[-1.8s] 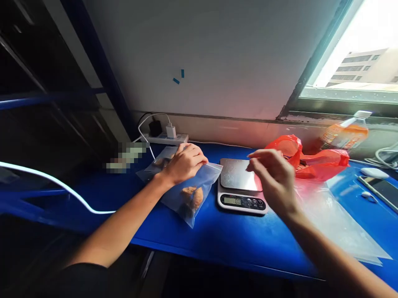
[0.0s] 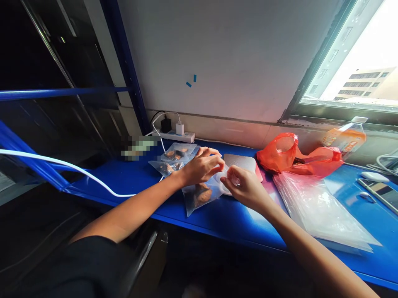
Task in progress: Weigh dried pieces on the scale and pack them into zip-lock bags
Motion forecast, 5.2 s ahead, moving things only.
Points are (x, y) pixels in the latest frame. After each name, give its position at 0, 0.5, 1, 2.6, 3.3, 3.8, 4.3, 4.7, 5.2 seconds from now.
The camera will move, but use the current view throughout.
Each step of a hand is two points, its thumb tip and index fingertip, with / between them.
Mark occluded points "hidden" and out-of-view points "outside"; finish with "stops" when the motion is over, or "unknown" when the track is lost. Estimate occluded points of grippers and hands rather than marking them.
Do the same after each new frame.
clear zip-lock bag: (205, 190) (212, 162) (269, 143) (316, 144) (314, 128) (315, 129) (281, 124) (244, 119) (235, 140)
left hand: (221, 168)/(221, 169) (204, 136)/(203, 139) (234, 120)/(233, 126) (213, 161)/(214, 160) (210, 162)/(213, 161) (210, 163)/(213, 162) (213, 164)/(215, 163) (217, 152)/(221, 152) (207, 146)/(211, 152)
right hand: (222, 179)/(230, 183) (249, 165)/(252, 154) (261, 174)/(257, 158) (329, 145)/(330, 141) (326, 118)/(332, 119) (330, 118)/(327, 115) unknown

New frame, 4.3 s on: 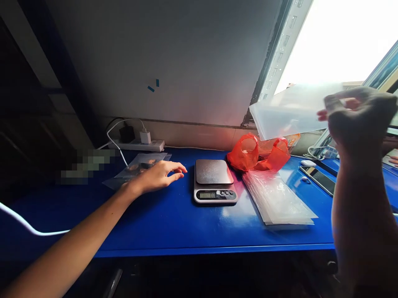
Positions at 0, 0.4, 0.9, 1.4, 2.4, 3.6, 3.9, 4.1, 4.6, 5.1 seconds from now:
clear zip-lock bag: (242, 131) (209, 129) (205, 148) (202, 144) (196, 160) (192, 193) (191, 195) (192, 196) (199, 197) (197, 201)
left hand: (185, 175)/(187, 174) (187, 164)/(193, 162) (176, 157)/(181, 163) (172, 154)/(174, 157) (163, 155)/(163, 160) (178, 162)/(177, 158) (179, 162)/(174, 159) (179, 163)/(175, 159) (184, 168)/(181, 161) (184, 170)/(179, 163)

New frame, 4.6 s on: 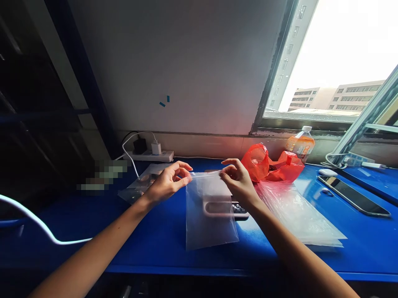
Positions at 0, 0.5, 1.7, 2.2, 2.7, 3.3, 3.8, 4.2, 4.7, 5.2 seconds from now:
clear zip-lock bag: (210, 209) (207, 214) (207, 209) (206, 211) (206, 213) (206, 213) (205, 215) (198, 222) (203, 220) (206, 217)
right hand: (220, 174)/(222, 166) (220, 180)/(217, 168) (221, 176)/(222, 166) (236, 173)/(238, 158) (236, 181)/(234, 161) (225, 180)/(222, 167) (216, 183)/(214, 170) (214, 185)/(212, 171) (215, 185)/(212, 172) (216, 182)/(214, 170)

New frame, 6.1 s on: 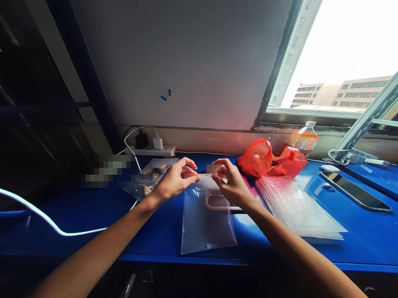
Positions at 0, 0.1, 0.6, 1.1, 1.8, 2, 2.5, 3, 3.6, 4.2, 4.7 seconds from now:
clear zip-lock bag: (206, 214) (206, 213) (206, 226) (208, 226) (216, 217) (210, 225) (209, 225) (223, 212) (240, 184) (300, 200) (300, 200)
left hand: (202, 178)/(195, 171) (201, 178)/(195, 171) (206, 184)/(205, 177) (207, 185)/(202, 181) (204, 184)/(203, 181) (205, 185)/(205, 178) (201, 184)/(200, 181) (196, 182)/(194, 179) (193, 172)/(189, 161) (159, 156)/(156, 149) (156, 158)/(153, 151)
right hand: (216, 179)/(213, 167) (216, 179)/(213, 168) (213, 186)/(206, 172) (211, 186)/(204, 172) (215, 181)/(211, 167) (211, 185)/(206, 171) (212, 185)/(207, 170) (221, 177)/(220, 163) (256, 162)/(256, 154) unknown

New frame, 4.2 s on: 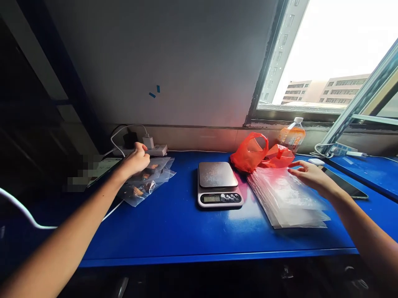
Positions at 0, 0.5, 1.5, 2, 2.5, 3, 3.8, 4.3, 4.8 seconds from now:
clear zip-lock bag with dried pieces: (147, 183) (147, 183) (147, 183) (147, 183) (147, 184) (173, 179) (172, 202) (176, 207) (170, 211)
left hand: (148, 156)/(146, 149) (146, 158)/(143, 151) (144, 159)/(146, 158) (143, 160)/(143, 158) (146, 163)/(147, 159) (163, 166)/(170, 160) (192, 184)/(192, 185) (197, 185)/(192, 190) (195, 185)/(189, 192)

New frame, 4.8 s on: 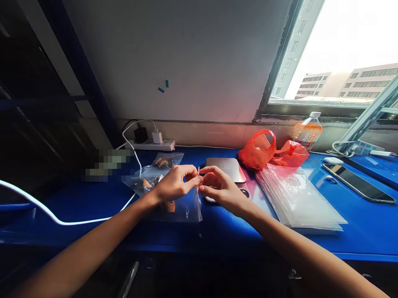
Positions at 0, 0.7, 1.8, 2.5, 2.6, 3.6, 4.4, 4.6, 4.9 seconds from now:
clear zip-lock bag with dried pieces: (178, 201) (181, 205) (179, 206) (183, 208) (183, 208) (191, 208) (193, 205) stops
left hand: (202, 179)/(196, 186) (202, 187)/(195, 194) (198, 192)/(193, 203) (200, 197)/(194, 208) (199, 196)/(193, 208) (200, 196)/(209, 216) (196, 191)/(190, 207) (202, 193)/(193, 207) (202, 198)/(193, 209)
right hand: (196, 189)/(200, 176) (203, 189)/(202, 174) (200, 187)/(202, 174) (206, 199)/(209, 212) (206, 199)/(208, 212) (204, 199)/(207, 215) (207, 195)/(215, 208) (203, 192)/(207, 193) (208, 194)/(204, 168)

